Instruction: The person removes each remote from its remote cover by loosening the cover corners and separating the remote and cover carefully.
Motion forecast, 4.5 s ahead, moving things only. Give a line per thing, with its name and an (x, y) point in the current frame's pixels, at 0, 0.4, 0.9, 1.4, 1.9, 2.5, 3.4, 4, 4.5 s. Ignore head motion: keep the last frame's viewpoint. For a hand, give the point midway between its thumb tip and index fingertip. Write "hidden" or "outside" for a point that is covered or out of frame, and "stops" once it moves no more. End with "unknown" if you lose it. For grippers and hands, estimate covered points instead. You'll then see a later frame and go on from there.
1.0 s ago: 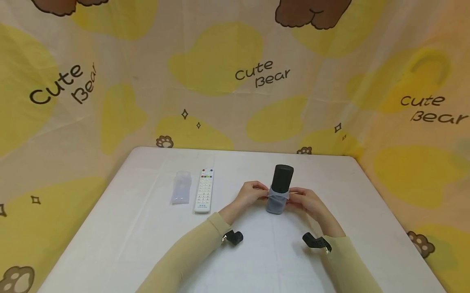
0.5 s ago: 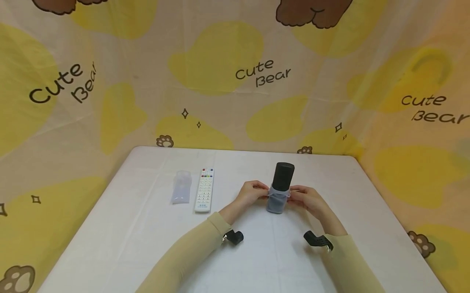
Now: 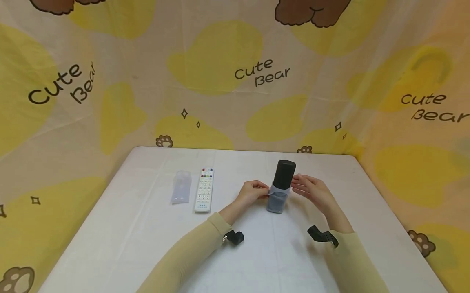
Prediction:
black remote control: (281, 186) (280, 185) (280, 185) (280, 181) (280, 181) (280, 179) (277, 174) (276, 172) (277, 177)
translucent remote cover: (278, 199) (277, 198) (278, 199) (272, 193) (269, 193) (267, 191) (261, 180) (259, 172) (260, 174)
left hand: (266, 190) (266, 190) (266, 187) (263, 183) (260, 184) (258, 184) (252, 177) (250, 172) (249, 173)
right hand: (292, 176) (291, 165) (285, 167) (290, 165) (294, 166) (294, 166) (293, 166) (296, 169) (297, 176)

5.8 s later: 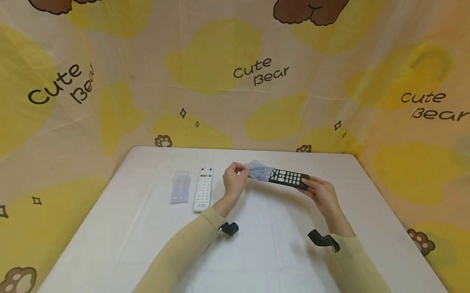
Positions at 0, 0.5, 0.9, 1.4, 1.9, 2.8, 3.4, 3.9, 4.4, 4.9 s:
right hand: (302, 177) (301, 179) (301, 180) (303, 181) (304, 181) (303, 182) (302, 183) (301, 185) (299, 188) (299, 191)

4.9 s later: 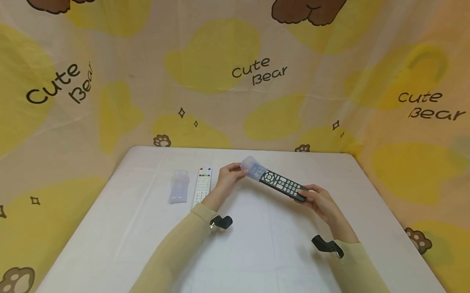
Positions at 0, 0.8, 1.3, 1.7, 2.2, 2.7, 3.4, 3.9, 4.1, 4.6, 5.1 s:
black remote control: (277, 182) (273, 186) (274, 188) (280, 191) (294, 186) (292, 188) (289, 188) (287, 186) (286, 185) (285, 189) (284, 191)
translucent remote cover: (253, 168) (248, 167) (247, 168) (235, 162) (237, 173) (245, 182) (253, 186) stops
left hand: (244, 168) (237, 164) (235, 164) (225, 161) (227, 165) (236, 173) (246, 176) (248, 175) (247, 175) (243, 177) (243, 178)
right hand: (297, 191) (290, 195) (291, 197) (300, 199) (310, 198) (303, 201) (294, 201) (292, 200) (290, 199) (290, 202) (289, 205)

